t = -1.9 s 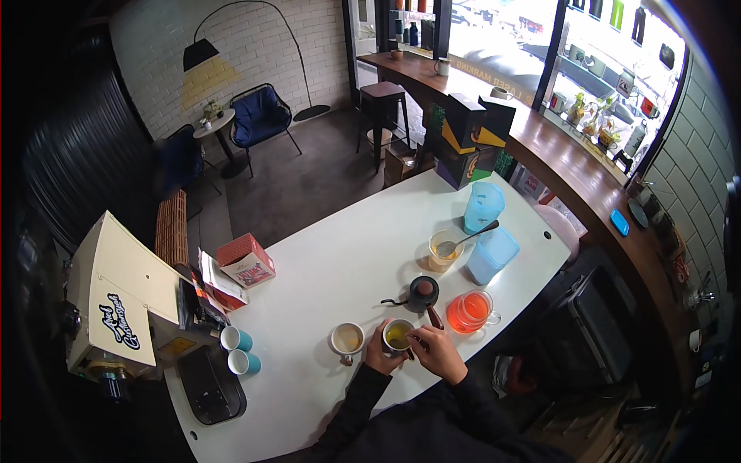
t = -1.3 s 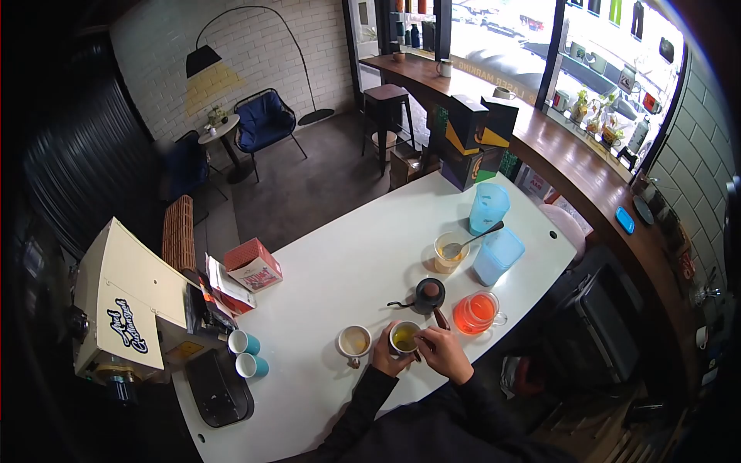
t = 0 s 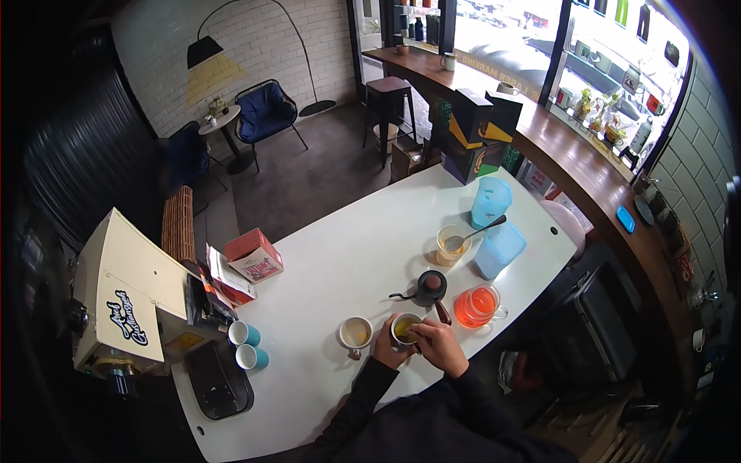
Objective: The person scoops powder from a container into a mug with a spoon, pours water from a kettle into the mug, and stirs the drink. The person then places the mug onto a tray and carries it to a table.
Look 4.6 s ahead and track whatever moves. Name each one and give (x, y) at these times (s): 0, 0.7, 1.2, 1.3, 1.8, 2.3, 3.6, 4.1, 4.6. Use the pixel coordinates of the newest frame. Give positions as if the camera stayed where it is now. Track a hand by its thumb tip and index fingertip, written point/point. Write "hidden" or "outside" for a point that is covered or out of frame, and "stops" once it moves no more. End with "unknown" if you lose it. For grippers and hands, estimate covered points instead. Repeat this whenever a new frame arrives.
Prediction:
metal spoon: (412, 332) (416, 332) (414, 324) (417, 324) (433, 322) (463, 309) (492, 307) stops
right hand: (414, 335)/(411, 329) (421, 336)/(418, 331) (419, 329)/(415, 322) (421, 330)/(418, 324) (454, 317)/(451, 315) (491, 305)/(486, 303) (503, 301)/(502, 299) stops

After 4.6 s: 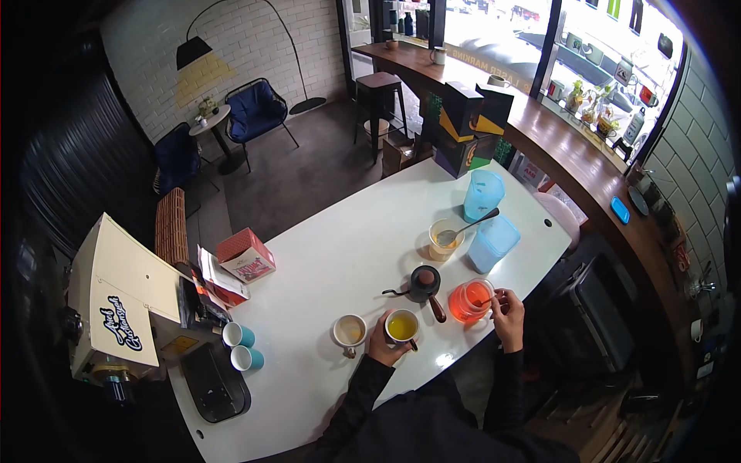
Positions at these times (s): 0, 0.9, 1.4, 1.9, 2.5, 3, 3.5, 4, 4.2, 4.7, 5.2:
white mug with gold handle: (401, 326) (401, 326) (401, 327) (401, 327) (401, 327) (401, 326) (403, 328) (451, 353) (497, 381) outside outside
metal spoon: (486, 301) (475, 285) (475, 285) (475, 285) (475, 285) (475, 285) (475, 285) (475, 285) (475, 285) hidden hidden
left hand: (415, 341)/(393, 309) (416, 341)/(394, 308) (403, 347)/(385, 310) (365, 345)/(352, 328) (366, 341)/(328, 318) (367, 330)/(338, 311) (364, 324)/(337, 307) (388, 335)/(380, 323) (463, 351)/(456, 333) (546, 453)/(551, 444) outside
right hand: (494, 296)/(495, 293) (459, 320)/(457, 313) (412, 351)/(413, 344) (412, 351)/(411, 348) (411, 349)/(408, 350) (409, 346)/(412, 352) (411, 347)/(414, 355) (455, 374)/(453, 379) (496, 403)/(495, 404) outside outside

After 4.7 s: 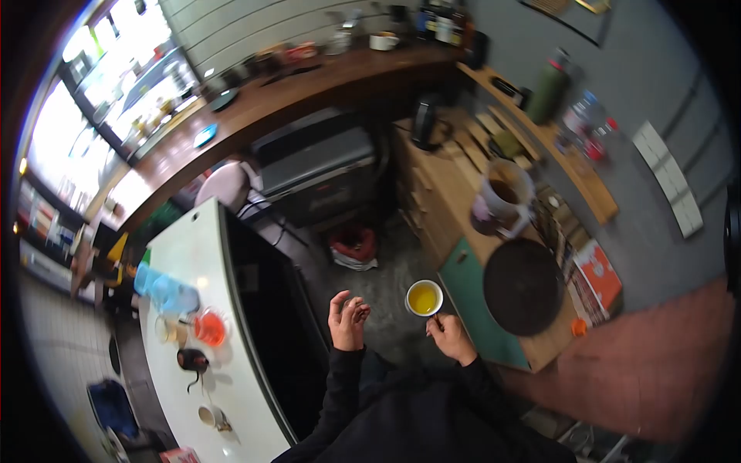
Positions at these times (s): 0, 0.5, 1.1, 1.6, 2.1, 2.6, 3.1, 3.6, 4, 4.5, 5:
white mug with gold handle: (424, 299) (533, 279) (538, 281) (539, 286) (537, 293) (550, 316) (538, 393) outside outside outside outside
round dark brown tray: (523, 287) (523, 287) (517, 291) (515, 296) (516, 297) (528, 318) (532, 396) outside outside outside outside
left hand: (351, 303)/(346, 292) (476, 267)/(474, 265) (483, 256)/(475, 271) (486, 266)/(468, 278) (494, 266)/(465, 272) (513, 276)/(500, 278) (544, 349)/(532, 346) outside/(518, 461) outside outside unknown
right hand: (429, 321)/(430, 329) (527, 293)/(522, 298) (530, 289)/(528, 293) (530, 296)/(527, 299) (527, 299)/(525, 301) (535, 325)/(533, 329) (523, 455)/(522, 451) outside outside outside outside

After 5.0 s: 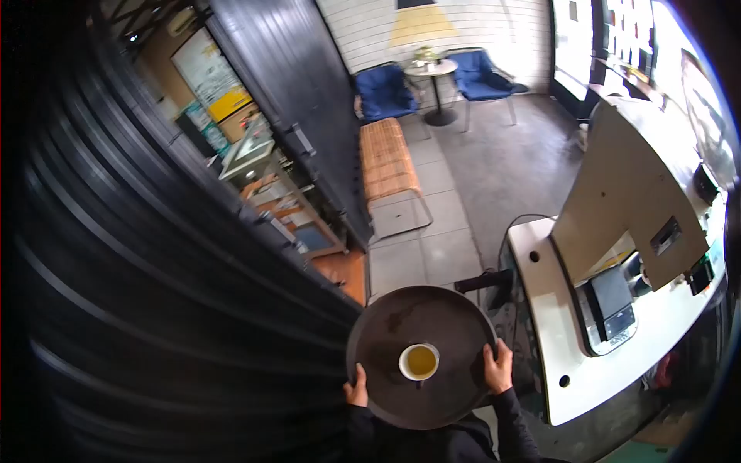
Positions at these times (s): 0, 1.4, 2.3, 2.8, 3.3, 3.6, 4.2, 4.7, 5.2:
white mug with gold handle: (419, 362) (459, 133) (530, 80) (572, 78) (605, 81) (626, 87) (642, 94) (646, 102) (646, 102)
round dark brown tray: (421, 357) (457, 135) (527, 82) (568, 79) (603, 82) (622, 87) (638, 94) (643, 102) (644, 103)
left hand: (361, 365)/(350, 377) (426, 121)/(423, 132) (507, 73)/(505, 81) (552, 66)/(554, 71) (580, 71)/(584, 76) (605, 76)/(607, 81) (620, 84)/(623, 88) (624, 85)/(628, 90) (626, 86)/(630, 90)
right hand: (485, 346)/(484, 345) (494, 143)/(493, 145) (550, 87)/(551, 89) (590, 94)/(593, 97) (620, 91)/(620, 92) (637, 96)/(637, 98) (655, 104)/(655, 107) (670, 112)/(677, 113) (666, 106)/(670, 104)

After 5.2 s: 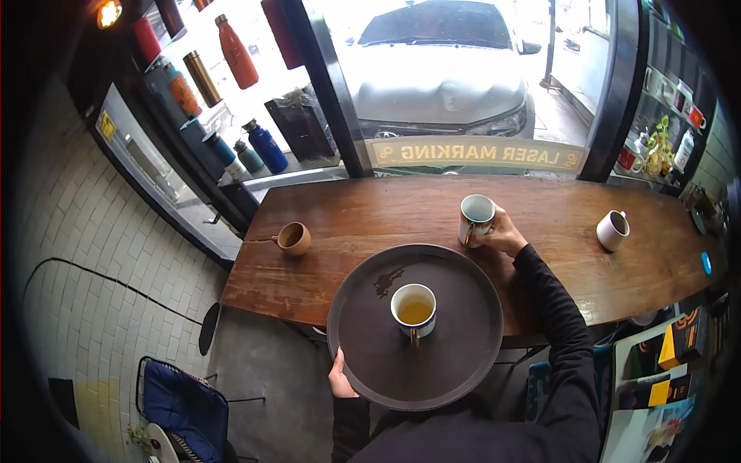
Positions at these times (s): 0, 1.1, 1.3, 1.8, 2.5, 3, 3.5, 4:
white mug with gold handle: (413, 310) (417, 305) (415, 305) (428, 286) (487, 215) (485, 221) stops
white mug with gold handle: (475, 220) (564, 260) (564, 260) (564, 260) (564, 260) (564, 260) (564, 260) (560, 267)
left hand: (338, 349)/(353, 337) (342, 349)/(357, 337) (342, 349)/(357, 338) (346, 348)/(357, 338) (350, 340)/(359, 331) (350, 340)/(361, 331) (348, 339)/(359, 329) (349, 361)/(366, 349)
right hand: (471, 239)/(471, 204) (584, 260)/(588, 246) (461, 319)/(454, 274) (424, 315)/(422, 274) (472, 231)/(490, 208) (494, 233)/(514, 207) (548, 285)/(563, 271) (548, 280)/(549, 285)

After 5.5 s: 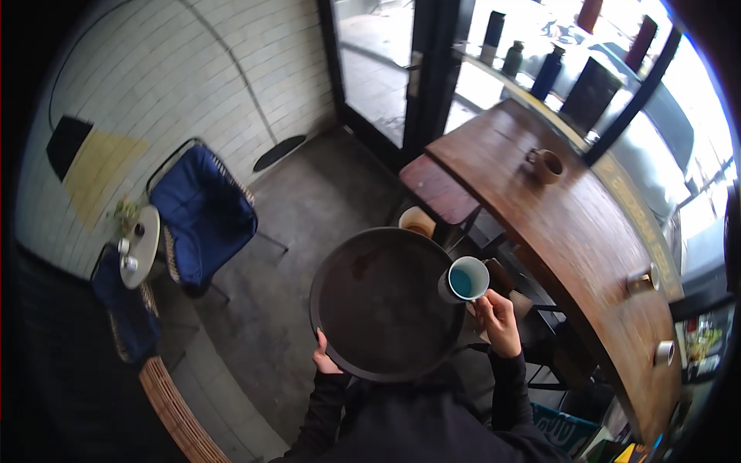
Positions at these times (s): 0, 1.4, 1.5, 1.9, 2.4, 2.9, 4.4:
round dark brown tray: (387, 304) (380, 310) (379, 305) (379, 303) (370, 324) (299, 414) outside
white mug with gold handle: (464, 281) hidden hidden (433, 234) (379, 242) (290, 432) outside
left hand: (317, 331)/(338, 319) (329, 332)/(343, 330) (329, 328)/(343, 326) (335, 330)/(349, 326) (339, 365)/(350, 356) (320, 461)/(312, 445) outside
right hand: (480, 296)/(475, 311) (433, 223)/(435, 222) (434, 223)/(436, 221) (434, 225)/(436, 234) (379, 252)/(383, 258) (305, 431)/(302, 421) outside

